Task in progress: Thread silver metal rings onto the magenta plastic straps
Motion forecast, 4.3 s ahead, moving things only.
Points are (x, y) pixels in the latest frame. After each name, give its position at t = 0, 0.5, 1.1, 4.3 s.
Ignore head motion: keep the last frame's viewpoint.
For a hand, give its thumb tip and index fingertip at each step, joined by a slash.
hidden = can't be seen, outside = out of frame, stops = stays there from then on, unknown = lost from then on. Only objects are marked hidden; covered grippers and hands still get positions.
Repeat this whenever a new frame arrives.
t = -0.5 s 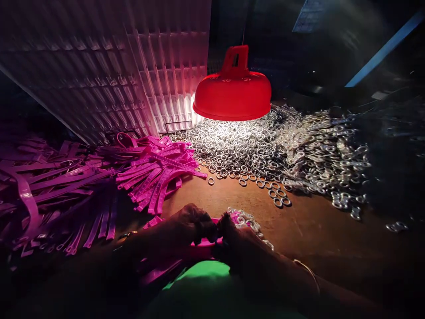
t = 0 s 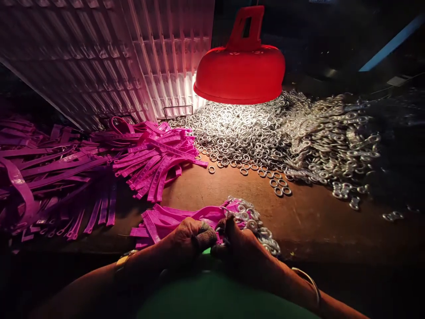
left hand: (223, 231)/(206, 251) (220, 234)/(210, 255) (227, 246)/(212, 261) (204, 170)/(202, 175)

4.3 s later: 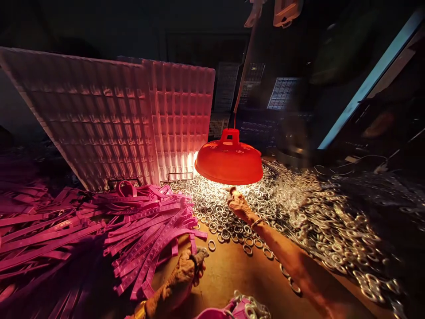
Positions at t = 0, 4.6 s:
left hand: (204, 251)/(201, 257) outside
right hand: (228, 199)/(223, 197) outside

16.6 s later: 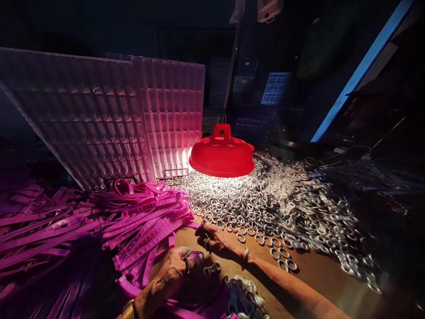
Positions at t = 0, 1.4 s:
right hand: (201, 237)/(200, 235) (213, 220)/(212, 220)

